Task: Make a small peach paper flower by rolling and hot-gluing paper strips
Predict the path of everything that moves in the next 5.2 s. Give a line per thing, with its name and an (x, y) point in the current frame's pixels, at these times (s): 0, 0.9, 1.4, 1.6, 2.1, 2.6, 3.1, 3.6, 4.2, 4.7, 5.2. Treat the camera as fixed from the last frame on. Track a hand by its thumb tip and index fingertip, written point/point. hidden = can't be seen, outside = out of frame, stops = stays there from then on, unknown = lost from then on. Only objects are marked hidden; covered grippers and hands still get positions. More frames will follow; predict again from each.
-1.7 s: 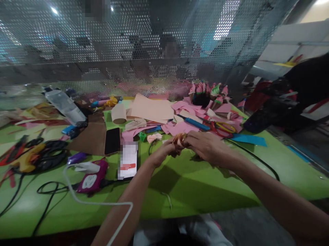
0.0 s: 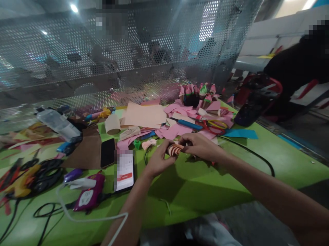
peach rolled paper flower: (175, 149) (170, 144) (170, 142) (170, 142) (170, 143) (170, 143) (171, 142) stops
left hand: (176, 158)/(176, 149) (174, 150)/(174, 142) (174, 148)/(175, 142) (174, 148)/(175, 142) (174, 152)/(175, 141) (174, 151)/(175, 141) (174, 147)/(174, 140) (180, 150)/(177, 142) (175, 150)/(176, 142) (175, 151)/(175, 143) (175, 147)/(176, 143)

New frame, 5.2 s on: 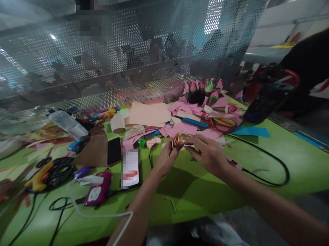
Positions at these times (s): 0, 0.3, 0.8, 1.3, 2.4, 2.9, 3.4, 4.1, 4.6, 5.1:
pink hot glue gun: (222, 156) (222, 156) (222, 156) (222, 156) (222, 156) (222, 156) (221, 151) (220, 143) (215, 143) (212, 143)
right hand: (187, 146)/(183, 146) (187, 148)/(181, 148) (185, 147)/(183, 148) (186, 146)/(183, 149) (186, 146)/(183, 148) (207, 146)/(204, 144) unknown

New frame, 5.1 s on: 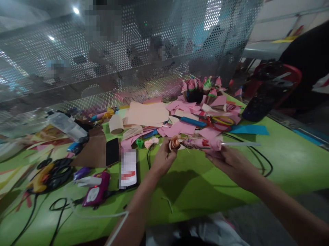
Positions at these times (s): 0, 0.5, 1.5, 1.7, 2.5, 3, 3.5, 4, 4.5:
pink hot glue gun: (206, 144) (211, 144) (205, 147) (204, 146) (205, 144) (201, 147) (205, 144) (204, 145) (217, 145)
right hand: (208, 155)/(211, 158) (210, 156)/(219, 160) (203, 154)/(224, 164) (203, 153)/(222, 165) (204, 153)/(220, 164) (200, 154)/(210, 163) (203, 152)/(220, 162) (203, 152)/(216, 164) (216, 152)/(221, 164)

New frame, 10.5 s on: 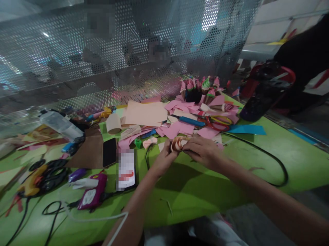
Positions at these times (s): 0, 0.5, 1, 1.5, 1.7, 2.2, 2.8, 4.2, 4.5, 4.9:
left hand: (179, 152)/(178, 145) (180, 154)/(179, 146) (179, 155)/(179, 140) (182, 153)/(181, 139) (185, 153)/(181, 141) (186, 153)/(183, 140) (184, 149)/(182, 142) (181, 150)/(181, 145) stops

